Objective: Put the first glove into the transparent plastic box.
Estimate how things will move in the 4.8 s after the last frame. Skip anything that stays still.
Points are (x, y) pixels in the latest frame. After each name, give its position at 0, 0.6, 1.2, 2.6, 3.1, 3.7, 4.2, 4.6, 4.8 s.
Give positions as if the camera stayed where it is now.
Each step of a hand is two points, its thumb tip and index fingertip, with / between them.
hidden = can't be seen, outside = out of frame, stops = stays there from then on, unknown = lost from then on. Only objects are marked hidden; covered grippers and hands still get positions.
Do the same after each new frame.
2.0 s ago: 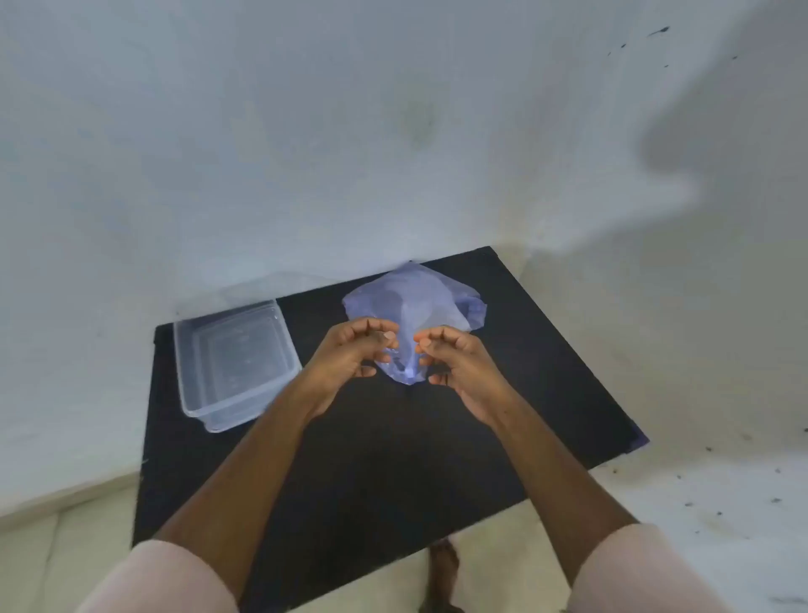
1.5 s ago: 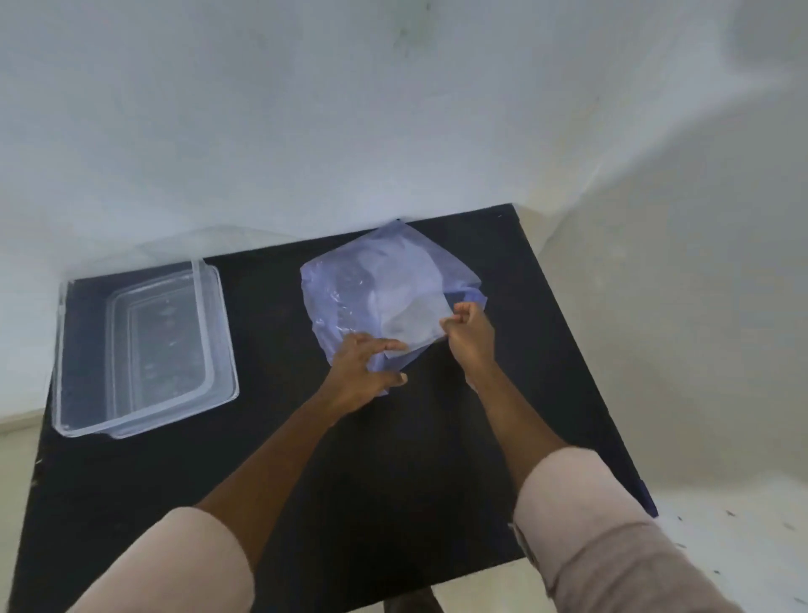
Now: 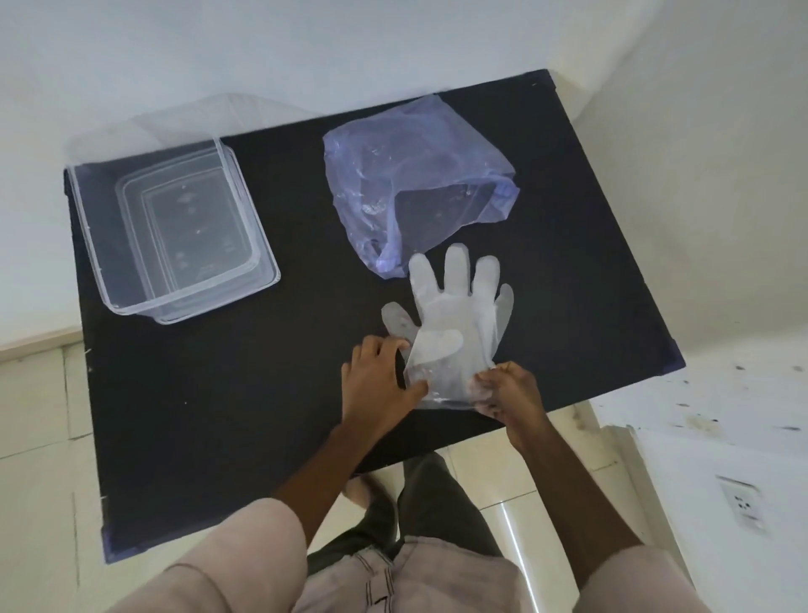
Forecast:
transparent plastic glove: (452, 331) (455, 332) (452, 322) (415, 286) (393, 201) (137, 153) outside (124, 155) (144, 173)
left hand: (428, 377)/(405, 348) (404, 342)/(406, 347) (445, 417)/(438, 379) (367, 174)/(378, 178) (280, 73)/(286, 83) (33, 78)/(46, 79) outside (126, 218)/(132, 219) (150, 237)/(155, 235)
right hand: (477, 374)/(484, 378) (469, 356)/(496, 343) (462, 344)/(463, 343) (499, 208)/(508, 215) (418, 48)/(415, 50) (156, 62)/(133, 50) outside (189, 208)/(186, 210) (201, 227)/(206, 228)

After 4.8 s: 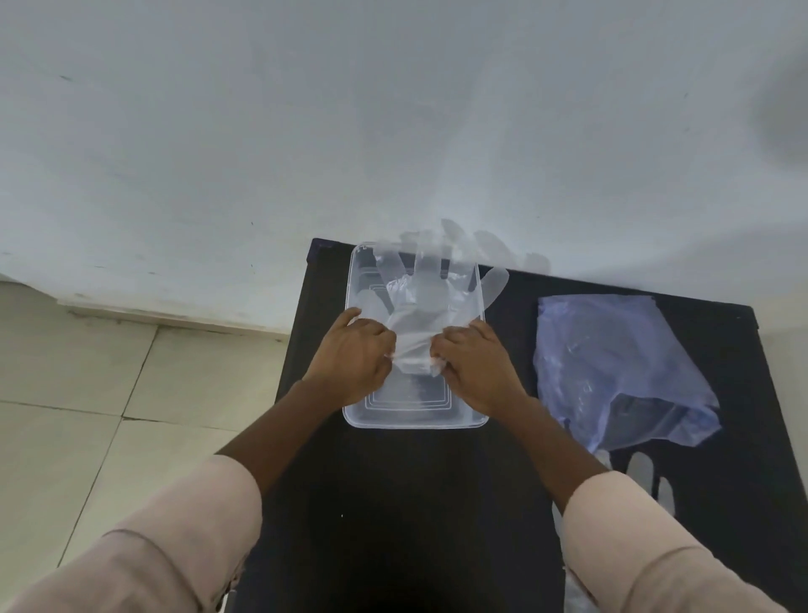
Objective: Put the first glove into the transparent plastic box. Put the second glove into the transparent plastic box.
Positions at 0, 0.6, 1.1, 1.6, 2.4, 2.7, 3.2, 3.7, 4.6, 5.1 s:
transparent plastic glove: (423, 303) (417, 345) (428, 365) (434, 373) stops
transparent plastic glove: (612, 525) (612, 525) (612, 525) (612, 525) (612, 524) (634, 530) (669, 510) (760, 470) (525, 309) (429, 210)
left hand: (393, 353)/(390, 347) (393, 393)/(391, 378) (403, 398)/(397, 381) (609, 477)/(616, 470) outside/(619, 589) (636, 589)/(627, 575) (725, 534)/(713, 524) outside (510, 250)/(523, 261) (392, 161)/(406, 173)
right hand: (442, 362)/(437, 359) (453, 389)/(436, 388) (479, 390)/(448, 367) (628, 474)/(621, 468) (656, 612)/(650, 602) outside/(731, 589) (796, 560)/(780, 550) outside (636, 264)/(630, 274) (498, 178)/(492, 186)

